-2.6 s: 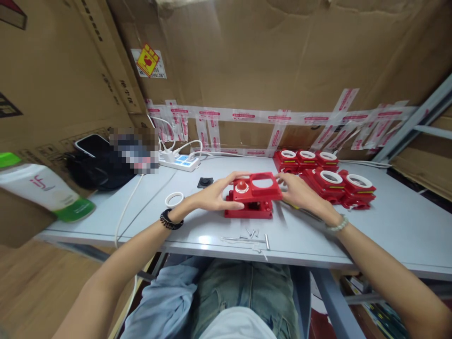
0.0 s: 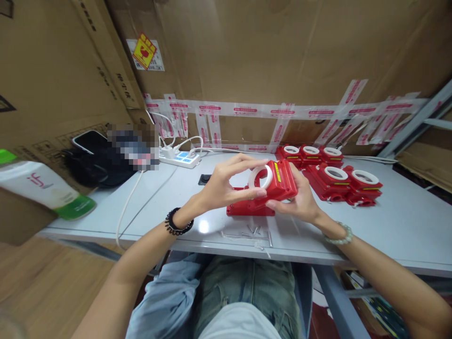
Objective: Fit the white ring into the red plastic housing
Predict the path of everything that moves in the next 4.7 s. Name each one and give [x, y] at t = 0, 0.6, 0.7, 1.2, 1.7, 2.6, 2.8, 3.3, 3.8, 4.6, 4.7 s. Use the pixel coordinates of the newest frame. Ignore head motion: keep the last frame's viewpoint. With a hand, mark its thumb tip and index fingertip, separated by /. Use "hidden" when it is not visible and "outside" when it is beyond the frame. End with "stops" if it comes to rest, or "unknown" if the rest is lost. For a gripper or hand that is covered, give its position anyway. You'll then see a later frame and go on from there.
red plastic housing: [277, 182] [278, 184] [278, 184] [278, 185] [276, 187] [277, 185] [277, 184] [278, 184] [277, 192] stops
left hand: [267, 196]/[271, 162] [265, 196]/[274, 162] [265, 196]/[274, 163] [266, 200]/[275, 165] [264, 205]/[279, 159] [263, 196]/[274, 163] [264, 195]/[273, 163] [267, 197]/[270, 163] [261, 201]/[279, 169] stops
right hand: [262, 204]/[271, 172] [266, 204]/[273, 178] [266, 204]/[273, 178] [265, 207]/[272, 178] [271, 198]/[272, 181] [267, 203]/[270, 181] [265, 206]/[270, 175] [261, 209]/[274, 170] [275, 202]/[274, 190] stops

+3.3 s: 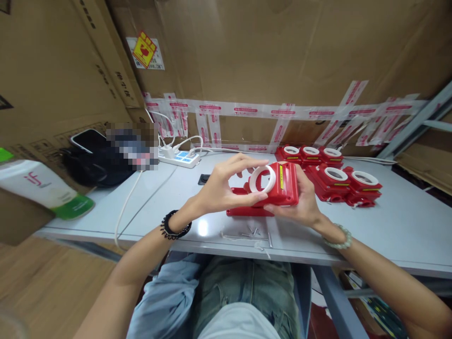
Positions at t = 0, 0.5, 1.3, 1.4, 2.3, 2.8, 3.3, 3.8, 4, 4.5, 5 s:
red plastic housing: [279, 185] [278, 193] [275, 195] [275, 195] [282, 184] [283, 186] [281, 188] [281, 188] [282, 188] [284, 196] [282, 196]
left hand: [268, 197]/[272, 164] [262, 202]/[281, 169] [265, 203]/[280, 170] [265, 203]/[279, 167] [270, 198]/[274, 163] [270, 193]/[270, 165] [272, 194]/[266, 168] [272, 190]/[264, 172] [272, 195]/[265, 170] [270, 213]/[284, 174] [268, 210]/[283, 175]
right hand: [262, 209]/[275, 171] [276, 203]/[275, 191] [276, 204]/[272, 189] [278, 204]/[272, 190] [265, 207]/[274, 174] [263, 207]/[282, 166] [262, 207]/[286, 163] [262, 204]/[286, 166] [262, 206]/[287, 167] [279, 207]/[280, 192] [285, 202]/[278, 190]

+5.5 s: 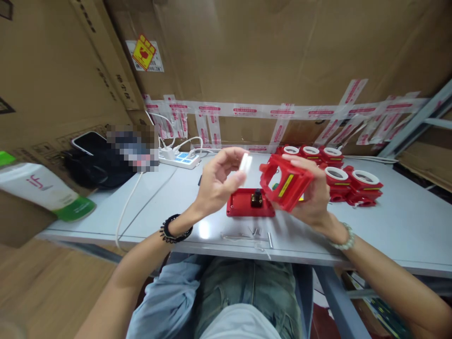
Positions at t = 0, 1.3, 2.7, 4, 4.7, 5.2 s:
red plastic housing: [285, 183] [282, 189] [278, 201] [270, 200] [272, 195] [275, 185]
white plastic ring: [245, 165] [264, 183] [266, 182] [258, 183] [260, 182] [262, 177]
left hand: [251, 177]/[253, 159] [268, 206]/[276, 167] [267, 205]/[278, 173] [267, 206]/[277, 163] [261, 205]/[280, 175] [262, 191]/[269, 159]
right hand: [267, 202]/[294, 161] [261, 209]/[281, 166] [291, 189]/[269, 192] [279, 184]/[258, 187] [276, 193]/[268, 178] [266, 200]/[275, 166]

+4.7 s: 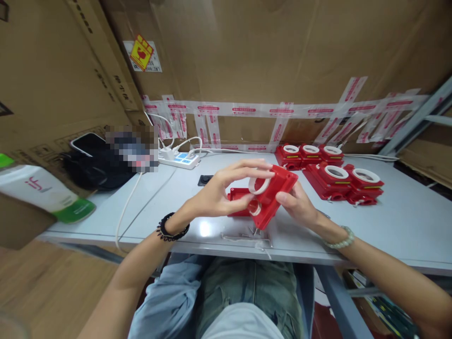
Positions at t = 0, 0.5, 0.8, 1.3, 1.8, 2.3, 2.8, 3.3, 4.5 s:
red plastic housing: [272, 195] [276, 184] [276, 183] [275, 184] [274, 182] [275, 184] [272, 185] [274, 197] hidden
white plastic ring: [260, 182] [261, 177] [260, 178] [260, 178] [260, 177] [260, 180] [259, 181] [260, 185] [268, 174]
left hand: [261, 205]/[280, 175] [262, 191]/[269, 158] [264, 196]/[270, 159] [262, 190]/[271, 164] [265, 203]/[277, 162] [262, 193]/[270, 166] [262, 201]/[274, 168] [260, 207]/[275, 174] [264, 197]/[274, 161]
right hand: [276, 193]/[268, 178] [266, 200]/[275, 165] [264, 203]/[276, 164] [264, 205]/[277, 164] [265, 202]/[275, 165] [263, 204]/[275, 165] [260, 207]/[273, 167] [273, 198]/[269, 181] unknown

